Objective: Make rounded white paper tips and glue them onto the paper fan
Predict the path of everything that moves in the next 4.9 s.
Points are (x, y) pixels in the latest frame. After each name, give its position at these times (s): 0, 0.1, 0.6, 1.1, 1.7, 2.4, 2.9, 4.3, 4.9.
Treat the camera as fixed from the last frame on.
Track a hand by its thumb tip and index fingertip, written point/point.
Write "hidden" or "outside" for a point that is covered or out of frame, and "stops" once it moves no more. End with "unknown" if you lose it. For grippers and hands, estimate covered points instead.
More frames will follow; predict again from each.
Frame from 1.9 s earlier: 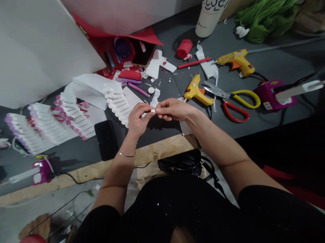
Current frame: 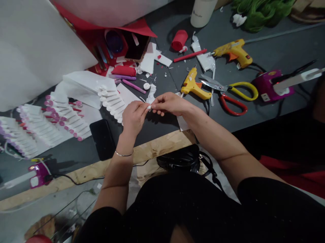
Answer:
small rolled white paper tip: (149, 107) (151, 106) (149, 108) (148, 106) (148, 101) (147, 104) (149, 103) (150, 98) (145, 100)
left hand: (150, 109)/(151, 107) (151, 109)/(151, 109) (154, 110)/(152, 105) (150, 107)/(150, 104) (148, 107)/(144, 95) (149, 105)/(148, 100) (152, 105)/(150, 101) (150, 102)/(149, 99) (146, 99)/(144, 97)
right hand: (146, 111)/(151, 109) (146, 111)/(152, 110) (145, 109)/(152, 111) (145, 108)/(152, 109) (147, 105)/(149, 104) (147, 104)/(147, 106) (150, 103)/(151, 105) (149, 92)/(150, 89) (192, 98)/(190, 84)

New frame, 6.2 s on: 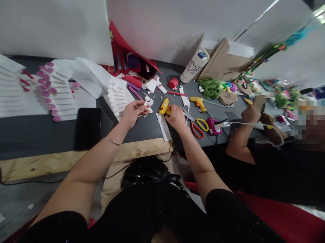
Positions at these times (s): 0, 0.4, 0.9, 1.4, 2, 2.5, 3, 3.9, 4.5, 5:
small rolled white paper tip: (146, 103) (145, 104) (146, 107) (146, 107) (146, 107) (147, 106) (149, 109) (150, 113) (151, 112) (150, 110)
left hand: (148, 106)/(146, 104) (146, 106)/(145, 104) (149, 107)/(146, 106) (149, 107)/(147, 106) (149, 108)/(147, 107) (150, 107)/(146, 106) (154, 111)/(148, 109) (157, 116)/(150, 114) (157, 117)/(150, 114) (155, 113)/(149, 110)
right hand: (168, 116)/(168, 109) (164, 110)/(161, 111) (159, 117)/(159, 123) unknown

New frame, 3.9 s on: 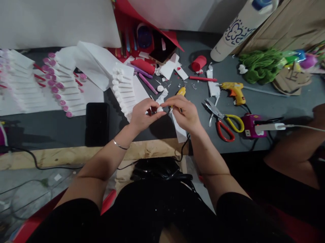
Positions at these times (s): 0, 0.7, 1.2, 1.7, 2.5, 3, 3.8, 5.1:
small rolled white paper tip: (159, 109) (162, 109) (160, 105) (163, 105) (163, 104) (163, 105) (160, 104) (157, 102)
yellow hot glue gun: (181, 92) (181, 92) (181, 92) (181, 92) (181, 92) (181, 92) (181, 92) (180, 100)
left hand: (168, 115)/(160, 111) (168, 115)/(161, 110) (166, 111)/(160, 105) (167, 109)/(159, 108) (167, 109)/(162, 103) (167, 110)/(162, 104) (162, 108)/(159, 103) (161, 107)/(152, 102)
right hand: (174, 109)/(160, 108) (178, 109)/(164, 108) (172, 107)/(164, 105) (163, 108)/(162, 106) (164, 106)/(163, 106) (165, 107)/(164, 103) (161, 108)/(156, 105) (179, 112)/(183, 102)

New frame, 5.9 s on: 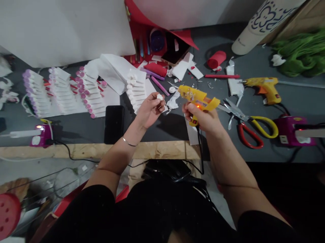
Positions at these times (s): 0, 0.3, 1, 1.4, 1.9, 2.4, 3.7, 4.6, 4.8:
small rolled white paper tip: (160, 97) (160, 98) (159, 98) (160, 99) (161, 98) (162, 100) (132, 89) stops
yellow hot glue gun: (197, 98) (191, 107) (188, 110) (188, 110) (189, 110) (192, 108) (186, 102) stops
left hand: (164, 100)/(157, 99) (164, 101)/(158, 99) (164, 100)/(158, 98) (164, 100)/(158, 98) (165, 100)/(158, 99) (167, 102)/(158, 100) (136, 94)/(129, 90) (142, 92)/(134, 89) (139, 90)/(135, 89)
right hand: (186, 105)/(186, 111) (177, 117)/(180, 119) (173, 118)/(181, 120) (172, 118)/(181, 121) (174, 118)/(185, 120) (176, 116)/(183, 118) (182, 113)/(189, 97) (142, 94)/(141, 77) (139, 94)/(141, 74)

